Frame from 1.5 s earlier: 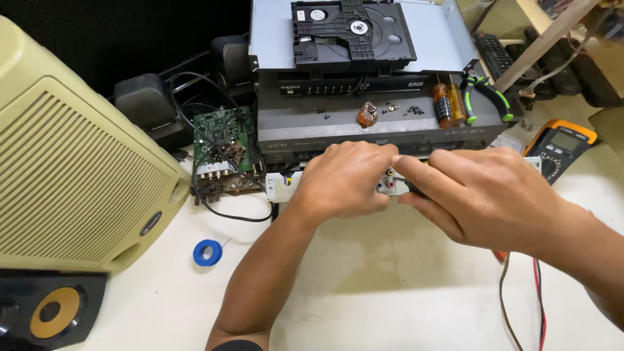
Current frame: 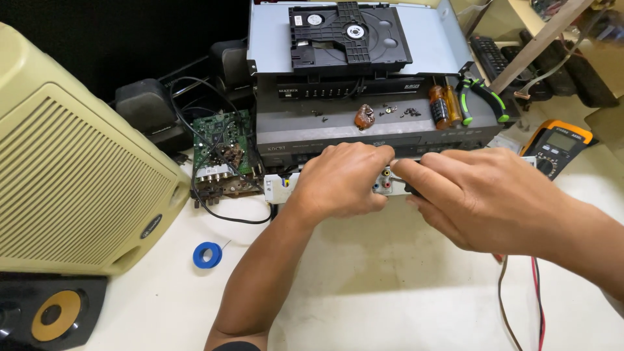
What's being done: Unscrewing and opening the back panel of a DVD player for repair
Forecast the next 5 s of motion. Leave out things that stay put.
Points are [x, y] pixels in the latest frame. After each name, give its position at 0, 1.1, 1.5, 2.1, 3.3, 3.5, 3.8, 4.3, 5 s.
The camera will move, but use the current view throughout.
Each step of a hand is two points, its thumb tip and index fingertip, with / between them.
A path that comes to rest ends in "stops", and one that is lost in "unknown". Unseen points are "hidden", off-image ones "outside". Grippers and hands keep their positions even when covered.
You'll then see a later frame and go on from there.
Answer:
black-handled screwdriver: [415, 188] [423, 181] [432, 168] [422, 174] [410, 177] [407, 175] [402, 173] hidden hidden
left hand: [374, 196]/[372, 176] [377, 197]/[369, 177] [374, 197]/[372, 174] [374, 197]/[369, 177] [372, 194]/[372, 174] [369, 191]/[367, 179] [371, 194]/[378, 181] [377, 196]/[384, 177] [376, 198]/[366, 182]
right hand: [413, 198]/[405, 168] [411, 194]/[454, 183] [416, 179]/[453, 161] [411, 190]/[448, 174] [421, 206]/[443, 197] [423, 184]/[442, 194] [415, 174]/[428, 183] [426, 169]/[431, 179] [431, 178]/[404, 171]

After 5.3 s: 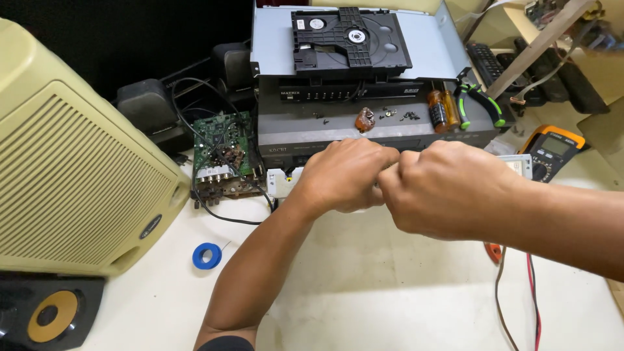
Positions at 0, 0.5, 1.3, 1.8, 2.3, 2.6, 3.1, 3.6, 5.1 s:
left hand: [375, 185]/[374, 183] [373, 188]/[374, 177] [375, 188]/[381, 170] [373, 187]/[379, 175] [376, 189]/[372, 177] [377, 193]/[383, 175] [376, 192]/[373, 179] stops
right hand: [410, 181]/[419, 196] [430, 178]/[440, 199] [432, 180]/[419, 185] [422, 175]/[427, 183] [417, 187]/[440, 167] [442, 174]/[418, 177] [409, 171]/[446, 157] [407, 179]/[434, 161] [425, 168]/[429, 178]

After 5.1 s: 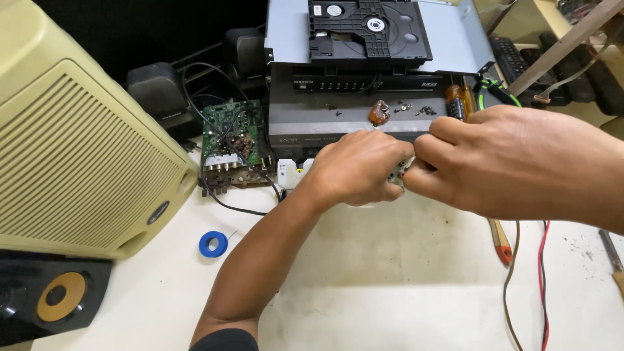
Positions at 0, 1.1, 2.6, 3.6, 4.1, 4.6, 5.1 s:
black-handled screwdriver: [417, 164] [420, 162] [437, 163] [427, 168] [440, 149] [433, 162] [441, 165]
left hand: [386, 187]/[389, 174] [389, 184]/[385, 166] [394, 188]/[388, 174] [391, 186]/[392, 173] [395, 186]/[393, 172] [391, 184]/[389, 168] [400, 191]/[415, 155]
right hand: [444, 165]/[448, 176] [472, 168]/[452, 172] [426, 188]/[465, 162] [432, 183]/[451, 166] [427, 162]/[462, 134] [486, 169]/[445, 157] [456, 163]/[441, 149]

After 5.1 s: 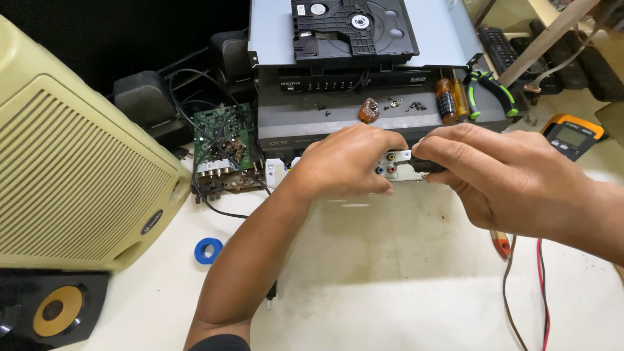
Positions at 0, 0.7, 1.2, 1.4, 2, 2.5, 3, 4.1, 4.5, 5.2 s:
silver DVD player: [405, 168] [406, 167] [406, 167] [405, 168] [404, 168] [406, 169] [405, 170] [402, 176] stops
black-handled screwdriver: [425, 164] [427, 162] [437, 155] [437, 158] [423, 161] [429, 161] [540, 150] [424, 188] [426, 189] [396, 130]
left hand: [388, 191]/[403, 153] [392, 194]/[403, 157] [392, 192]/[401, 153] [392, 193]/[401, 156] [392, 194]/[397, 160] [394, 193]/[400, 155] [379, 194]/[397, 152] [338, 201]/[352, 158] [340, 199]/[358, 165] [336, 202]/[334, 161]
right hand: [440, 162]/[425, 148] [432, 168]/[429, 145] [453, 155]/[432, 151] [455, 163]/[424, 153] [440, 161]/[448, 151] [446, 151]/[449, 153] [540, 161]/[518, 131] [397, 193]/[397, 160] [398, 196]/[398, 160] [408, 94]/[410, 94]

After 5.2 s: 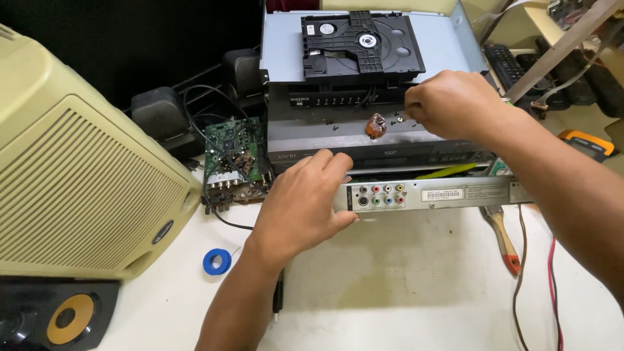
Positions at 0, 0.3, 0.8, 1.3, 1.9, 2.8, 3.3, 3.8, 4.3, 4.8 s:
silver DVD player: [411, 195] [410, 186] [410, 187] [409, 187] [408, 186] [407, 181] stops
black-handled screwdriver: [404, 144] [394, 124] [380, 97] [375, 98] [379, 100] hidden hidden [426, 136] [365, 158] [366, 146]
left hand: [345, 214]/[343, 174] [351, 210]/[323, 171] [352, 211]/[321, 176] [353, 211]/[325, 176] [352, 212]/[329, 177] [347, 202]/[334, 166] [350, 197]/[332, 167] [346, 195]/[330, 166] [345, 199]/[323, 164] [347, 200]/[331, 165]
right hand: [416, 109]/[418, 109] [366, 119]/[363, 121] [326, 113]/[331, 117] [321, 113]/[328, 122] [323, 116]/[325, 120] [366, 168]/[356, 183] [355, 180]/[353, 191] [350, 175]/[350, 184] [355, 177]/[344, 163] [358, 174]/[346, 154]

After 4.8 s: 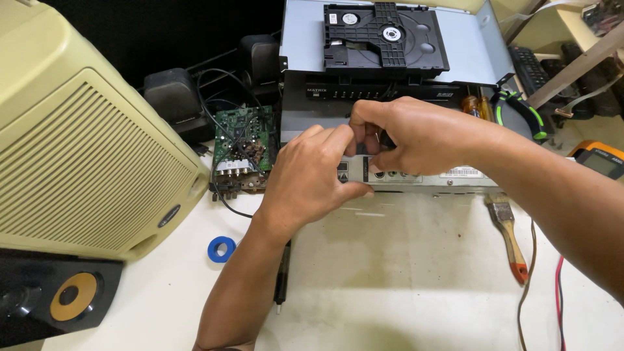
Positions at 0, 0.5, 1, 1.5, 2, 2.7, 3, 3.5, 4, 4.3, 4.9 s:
black-handled screwdriver: [387, 139] [406, 127] [424, 123] [406, 141] [403, 141] [400, 148] [397, 147] [393, 146] [382, 156] [391, 128] [389, 151]
left hand: [363, 193]/[350, 156] [364, 189]/[358, 158] [368, 186]/[363, 155] [370, 186]/[365, 158] [370, 187]/[367, 157] [369, 188]/[366, 157] [367, 179]/[362, 155] [372, 184]/[365, 157] [354, 175]/[361, 160] [397, 174]/[371, 159] [376, 153]/[369, 150]
right hand: [376, 168]/[365, 146] [373, 156]/[376, 134] [435, 128]/[450, 99] [406, 150]/[408, 126] [401, 150]/[404, 125] [402, 156]/[398, 136] [370, 184]/[383, 147] [371, 152]/[397, 134] [349, 176]/[414, 156] [355, 138]/[429, 131] [389, 162]/[381, 138]

